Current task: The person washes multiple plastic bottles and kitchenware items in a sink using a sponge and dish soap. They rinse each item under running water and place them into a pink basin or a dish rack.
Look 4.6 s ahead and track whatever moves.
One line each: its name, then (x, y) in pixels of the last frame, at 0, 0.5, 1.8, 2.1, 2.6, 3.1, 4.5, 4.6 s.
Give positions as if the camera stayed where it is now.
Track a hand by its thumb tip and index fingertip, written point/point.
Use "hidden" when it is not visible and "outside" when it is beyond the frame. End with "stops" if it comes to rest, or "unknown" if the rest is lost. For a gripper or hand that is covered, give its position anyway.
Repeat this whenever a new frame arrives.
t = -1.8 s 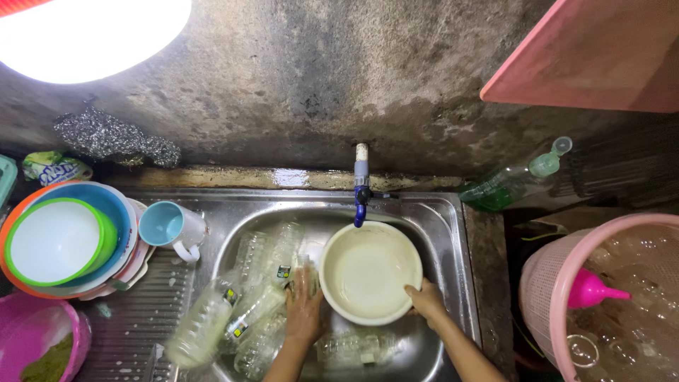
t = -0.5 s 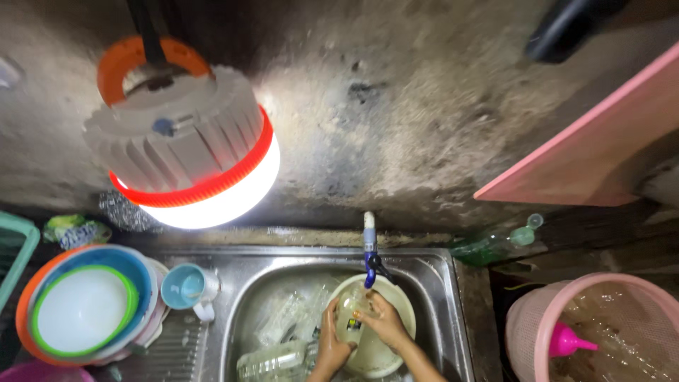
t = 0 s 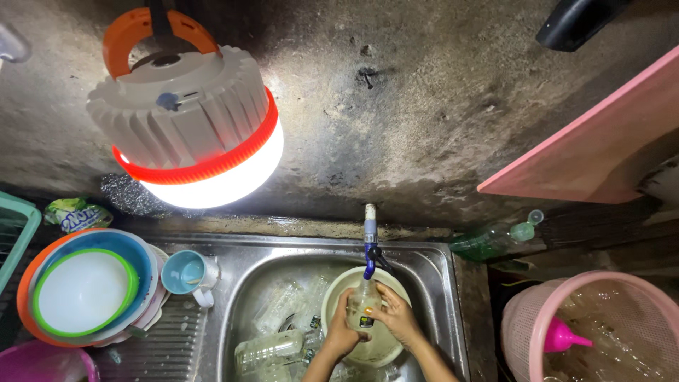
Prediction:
clear plastic bottle: (364, 306) (344, 282) (364, 318) (365, 320) (374, 329) (366, 318) (367, 296) (367, 299)
left hand: (371, 339)/(354, 288) (342, 274)/(337, 277) (370, 309)/(355, 284) (366, 310)/(360, 297) (364, 315)/(365, 306) (346, 306)/(374, 304) (377, 325)/(355, 283) (377, 325)/(353, 285)
right hand: (368, 311)/(373, 284) (356, 289)/(364, 279) (368, 341)/(379, 306) (367, 346)/(381, 301) (363, 349)/(393, 305) (355, 341)/(373, 299) (378, 298)/(385, 275) (376, 297)/(381, 276)

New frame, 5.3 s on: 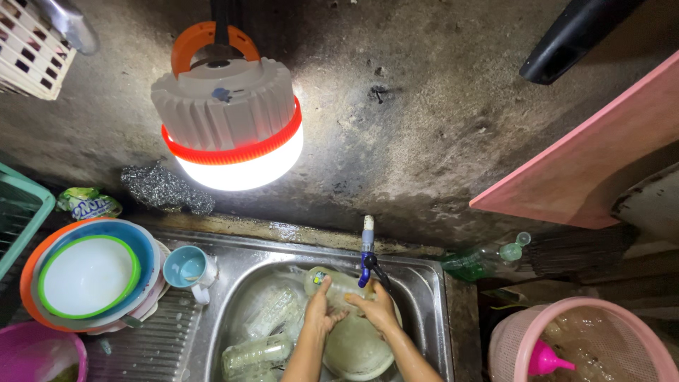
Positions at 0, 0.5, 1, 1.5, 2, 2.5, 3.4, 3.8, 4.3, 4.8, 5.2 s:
clear plastic bottle: (337, 288) (375, 325) (355, 316) (359, 313) (372, 315) (369, 310) (368, 320) (364, 313) (365, 309) (357, 343) (337, 294)
clear ribbed plastic bottle: (258, 354) (258, 354) (253, 348) (268, 340) (344, 362) (344, 333) stops
clear plastic bottle: (269, 313) (269, 313) (269, 313) (269, 313) (269, 313) (269, 313) (269, 313) outside outside (290, 374) (290, 374)
left hand: (328, 278)/(329, 286) (369, 293)/(354, 285) (290, 330)/(266, 295) (291, 360)/(277, 328) (350, 366)/(342, 345) (311, 330)/(294, 303) (327, 339)/(304, 322) outside/(311, 354) (343, 376)/(314, 347) (356, 304)/(348, 306) (335, 281)/(314, 288)
right hand: (348, 297)/(360, 281) (368, 341)/(386, 294) (348, 323)/(368, 285) (349, 321)/(370, 283) (363, 323)/(377, 281) (362, 328)/(374, 284) (360, 327)/(370, 286) (358, 322)/(371, 282) (358, 318)/(372, 281) (352, 308)/(362, 300) (353, 298)/(364, 284)

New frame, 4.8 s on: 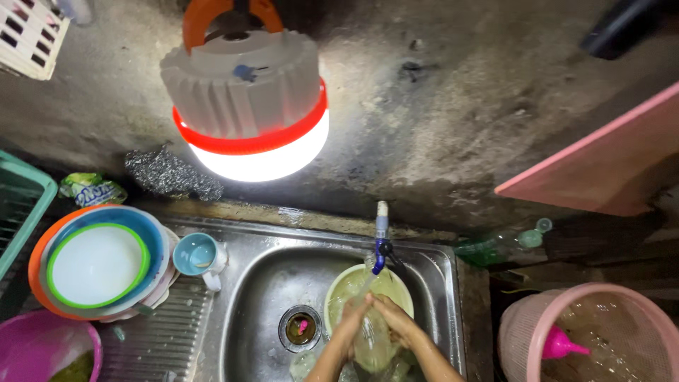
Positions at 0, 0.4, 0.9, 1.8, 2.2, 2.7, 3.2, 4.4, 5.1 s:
clear plastic bottle: (370, 334) (350, 285) (389, 304) (417, 324) (431, 342) (448, 346) outside hidden hidden
clear plastic bottle: hidden hidden hidden hidden hidden hidden hidden (373, 381) (366, 294)
left hand: (370, 296)/(360, 298) (347, 272)/(325, 278) (368, 273)/(382, 278) (357, 286)/(362, 283) (342, 296)/(346, 290) (364, 289)/(366, 288) (530, 373)/(531, 365) (346, 356)/(343, 342) (373, 321)/(349, 281)
right hand: (367, 300)/(375, 292) (367, 290)/(377, 276) (388, 323)/(412, 285) (410, 342)/(450, 295) (418, 353)/(457, 299) (446, 365)/(481, 321) outside outside/(389, 346) (369, 286)/(385, 295)

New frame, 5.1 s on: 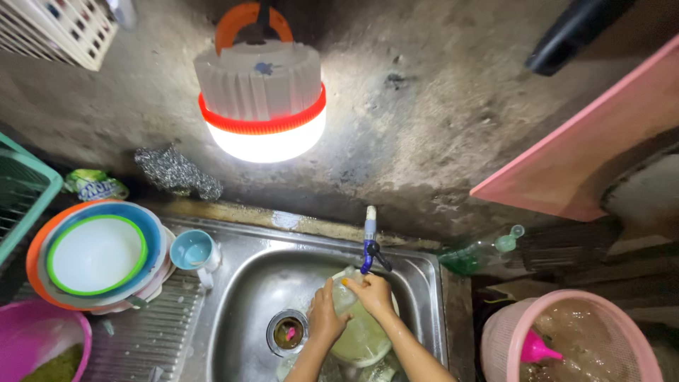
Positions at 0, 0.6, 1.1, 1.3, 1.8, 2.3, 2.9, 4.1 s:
clear plastic bottle: (344, 291) (362, 330) (351, 292) (350, 284) (360, 317) (363, 320) (357, 322) (348, 298)
left hand: (352, 317)/(328, 280) (368, 321)/(356, 300) (334, 279)/(344, 284) (340, 269)/(346, 272) (356, 322)/(353, 299) (361, 316)/(353, 296) (353, 307)/(358, 303) (323, 283)/(343, 288)
right hand: (347, 284)/(363, 293) (357, 304)/(363, 282) (357, 298)/(365, 278) (360, 298)/(371, 276) (368, 333)/(366, 304) (360, 332)/(367, 300) (364, 323)/(376, 290) (347, 308)/(362, 278)

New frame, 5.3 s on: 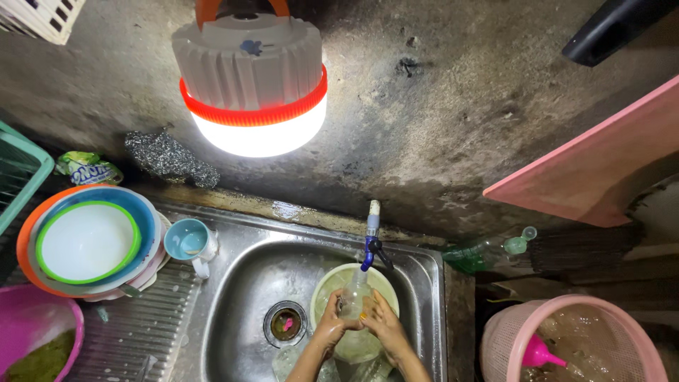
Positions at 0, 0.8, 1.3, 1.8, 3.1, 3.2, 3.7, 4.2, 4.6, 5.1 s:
clear plastic bottle: (355, 299) (355, 300) (357, 319) (387, 312) (574, 381) hidden hidden hidden hidden hidden
clear ribbed plastic bottle: hidden hidden hidden hidden (391, 341) (391, 341) (371, 331) (360, 301) (349, 284) (361, 280)
left hand: (360, 327)/(350, 292) (358, 323)/(345, 287) (356, 319)/(334, 287) (333, 287)/(339, 291) (485, 371)/(484, 353) (444, 345)/(443, 327) (356, 346)/(355, 318) (360, 334)/(337, 299) (353, 304)/(332, 289) (353, 274)/(348, 276)
right hand: (365, 320)/(376, 292) (361, 312)/(377, 285) (359, 353)/(380, 300) (386, 319)/(403, 294) (556, 373)/(594, 376) (529, 367)/(560, 360) (367, 324)/(386, 320) (349, 313)/(372, 287) (350, 299)/(365, 278) (363, 303)/(383, 280)

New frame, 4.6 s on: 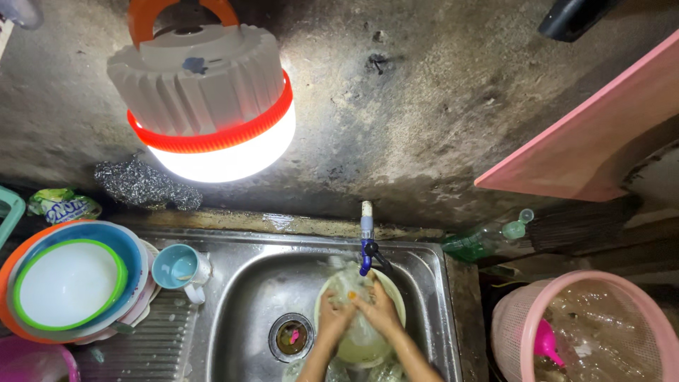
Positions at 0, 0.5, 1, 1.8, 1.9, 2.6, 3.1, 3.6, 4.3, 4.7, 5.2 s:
clear ribbed plastic bottle: (346, 286) (358, 282) (364, 309) (364, 324) (364, 326) (385, 320) (407, 313) (587, 381) (638, 372) (607, 343) hidden
left hand: (356, 305)/(333, 292) (352, 275)/(348, 278) (367, 315)/(350, 283) (360, 306)/(354, 293) (359, 306)/(359, 294) (346, 283)/(356, 277) (343, 274)/(347, 272) (375, 275)/(376, 272) outside (445, 347)/(452, 335) (357, 321)/(328, 316)
right hand: (352, 300)/(365, 277) (365, 303)/(383, 277) (361, 333)/(366, 300) (359, 322)/(379, 283) (360, 324)/(381, 286) (391, 340)/(405, 291) (404, 342)/(422, 288) (477, 335)/(503, 296) (581, 342)/(627, 333) (555, 313)/(584, 304) (359, 313)/(372, 291)

